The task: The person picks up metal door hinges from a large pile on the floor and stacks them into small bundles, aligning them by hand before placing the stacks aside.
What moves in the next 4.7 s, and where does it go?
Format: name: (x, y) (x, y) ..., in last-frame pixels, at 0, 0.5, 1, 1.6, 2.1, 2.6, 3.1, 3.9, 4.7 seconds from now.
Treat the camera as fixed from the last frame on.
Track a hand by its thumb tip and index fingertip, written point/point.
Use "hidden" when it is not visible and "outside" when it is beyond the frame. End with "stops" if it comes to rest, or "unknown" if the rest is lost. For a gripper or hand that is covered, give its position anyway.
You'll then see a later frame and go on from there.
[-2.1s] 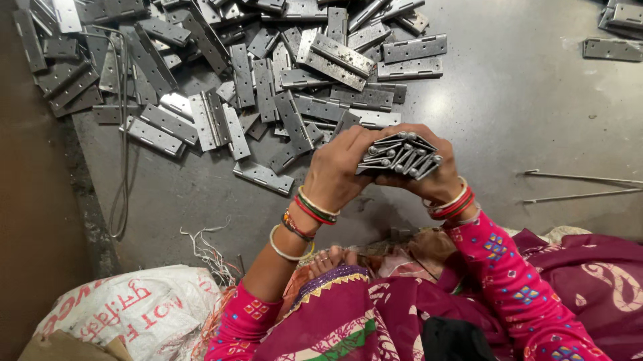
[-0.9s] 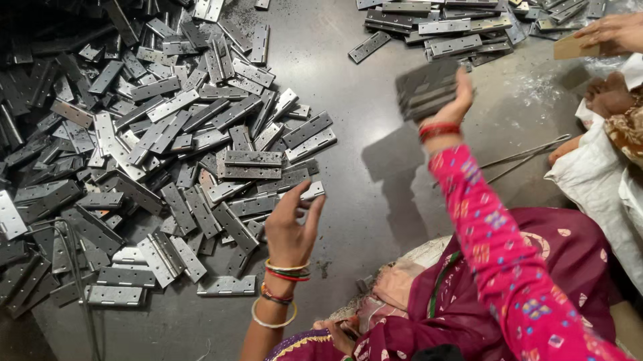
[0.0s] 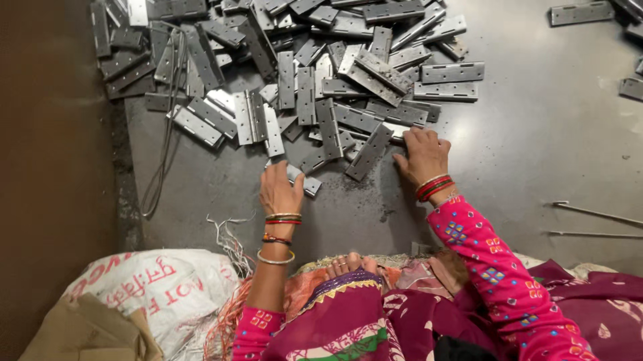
bundle of steel hinges: hidden hidden hidden (357, 113) (333, 135) (333, 130) (319, 146) (320, 155) (317, 133)
left hand: (304, 174)/(289, 162) (323, 174)/(316, 171) (249, 158)/(244, 154) (272, 135)/(241, 123) (285, 149)/(247, 130) (280, 144)/(256, 127) (317, 158)/(294, 151) (332, 174)/(322, 158) (325, 164)/(305, 141)
right hand: (396, 154)/(407, 135) (398, 132)/(407, 118) (387, 93)/(395, 80) (359, 120)/(366, 103) (329, 155)/(350, 121) (331, 150)/(351, 130) (327, 137)/(349, 128) (314, 147)/(333, 144) (323, 147)/(327, 121)

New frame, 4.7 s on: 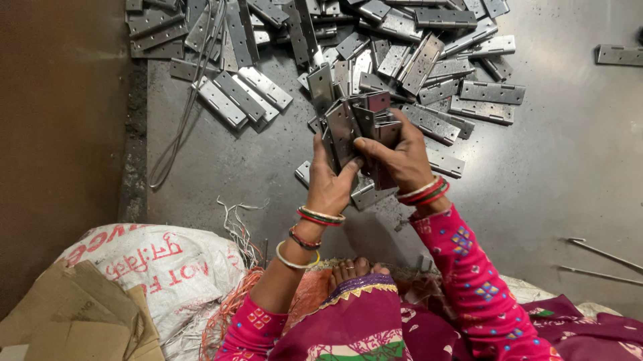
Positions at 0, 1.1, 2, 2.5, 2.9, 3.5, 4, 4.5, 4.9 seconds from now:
bundle of steel hinges: (357, 130) (396, 184) (412, 184) (476, 181) (461, 190) (514, 202) (476, 189) (460, 191) (481, 206)
left hand: (357, 163)/(340, 137) (381, 197)/(384, 150) (397, 192)/(407, 154) (438, 192)/(454, 155) (443, 206)/(456, 163) (479, 209)/(507, 172) (445, 195)/(468, 170) (433, 194)/(460, 164) (458, 194)/(452, 182)
right hand: (363, 147)/(371, 120) (391, 212)/(397, 161) (397, 206)/(410, 157) (442, 198)/(472, 159) (445, 213)/(468, 167) (485, 217)/(530, 175) (457, 201)/(477, 176) (448, 200)/(461, 173) (497, 197)/(473, 178)

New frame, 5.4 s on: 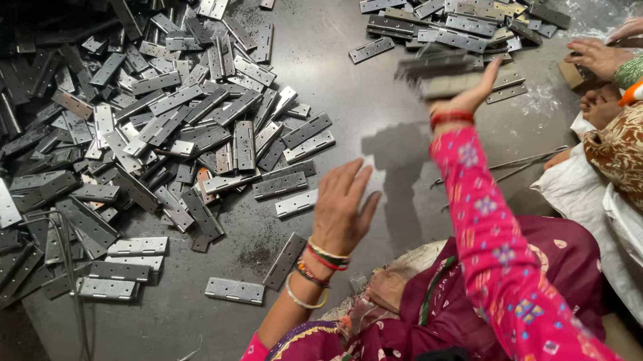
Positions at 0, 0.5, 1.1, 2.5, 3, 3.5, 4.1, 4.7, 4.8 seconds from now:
bundle of steel hinges: hidden hidden (303, 204) (298, 162) (327, 175) (279, 202) (246, 225) (290, 200) (302, 215)
left hand: (378, 197)/(368, 168) (302, 254)/(289, 244) (283, 196)/(279, 187) (261, 179)/(235, 162) (280, 210)/(269, 198) (259, 227)/(244, 229) (257, 234)/(255, 230) (305, 230)/(251, 208) (319, 232)/(268, 202)
right hand: (506, 63)/(480, 50) (356, 155)/(362, 145) (319, 215)/(320, 196) (310, 180)/(314, 153) (330, 187)/(338, 177) (275, 206)/(275, 206) (237, 222)/(247, 218) (308, 224)/(293, 187) (315, 237)/(296, 193)

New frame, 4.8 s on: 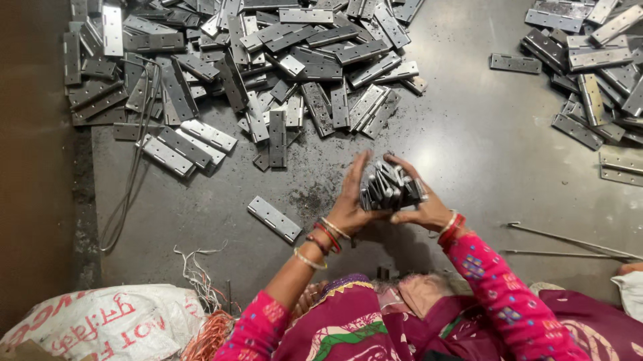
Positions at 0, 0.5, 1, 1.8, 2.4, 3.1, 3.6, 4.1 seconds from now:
bundle of steel hinges: (390, 187) (403, 180) (399, 175) (400, 173) (439, 173) (460, 164) (423, 159) (430, 168)
left hand: (396, 211)/(372, 158) (401, 193)/(394, 165) (391, 191)/(387, 155) (391, 189)/(398, 153) (429, 184)/(435, 138) (439, 176)/(440, 135) (408, 171)/(413, 143) (423, 179)/(430, 144)
right hand: (389, 213)/(390, 163) (393, 196)/(406, 165) (385, 192)/(397, 158) (386, 189)/(400, 152) (420, 191)/(443, 147) (435, 180)/(457, 146) (413, 170)/(425, 153) (417, 185)/(435, 149)

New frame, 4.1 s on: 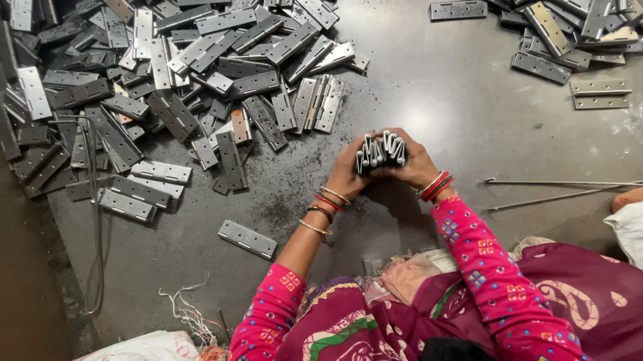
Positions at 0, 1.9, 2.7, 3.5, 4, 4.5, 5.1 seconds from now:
bundle of steel hinges: hidden hidden (341, 189) (278, 199) (290, 216) (297, 199) (333, 187)
single steel hinge: (247, 239) (247, 239) (225, 248) hidden hidden hidden hidden
left hand: (378, 164)/(372, 127) (376, 189)/(375, 164) (260, 241)/(260, 236) (153, 171)/(101, 204) (176, 184)/(132, 193) (237, 198)/(223, 186) (244, 150)/(187, 136)
right hand: (374, 172)/(381, 130) outside (333, 196)/(334, 180) (275, 206)/(280, 205) (289, 225)/(291, 223) (298, 199)/(293, 194) (340, 171)/(326, 173)

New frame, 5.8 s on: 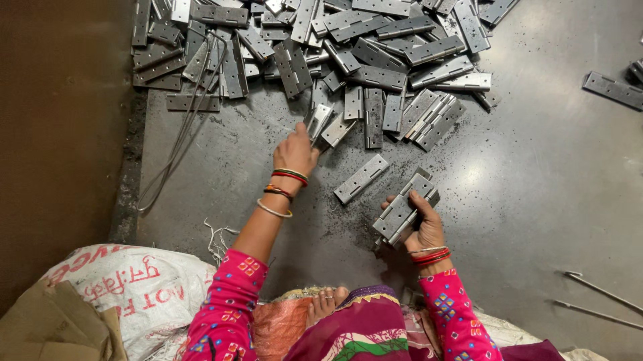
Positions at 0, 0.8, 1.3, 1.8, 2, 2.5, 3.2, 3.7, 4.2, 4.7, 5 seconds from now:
bundle of steel hinges: (406, 209) (409, 203) (399, 202) (403, 202) (407, 206) (422, 203) (430, 205) (429, 203) (437, 199) (498, 199) (546, 206)
small bunch of steel hinges: hidden hidden hidden hidden hidden (347, 130) (348, 113) (344, 132) (368, 166) (383, 177) (442, 202)
left hand: (312, 149)/(300, 133) (378, 214)/(391, 190) (376, 224)/(391, 205) (383, 210)/(382, 189) (398, 226)/(387, 192) (367, 209)/(361, 189) (350, 129)/(347, 107) (340, 154)/(320, 129) (357, 186)/(344, 164) (376, 195)/(361, 178) (425, 223)/(413, 205)
right hand: (414, 195)/(406, 193) (428, 194)/(411, 187) (412, 199)/(404, 193) (424, 199)/(405, 192) (411, 200)/(408, 193) (430, 199)/(420, 185) (443, 202)/(423, 184) (441, 199)/(424, 182) (449, 195)/(435, 178) (519, 198)/(505, 174) (577, 206)/(565, 178)

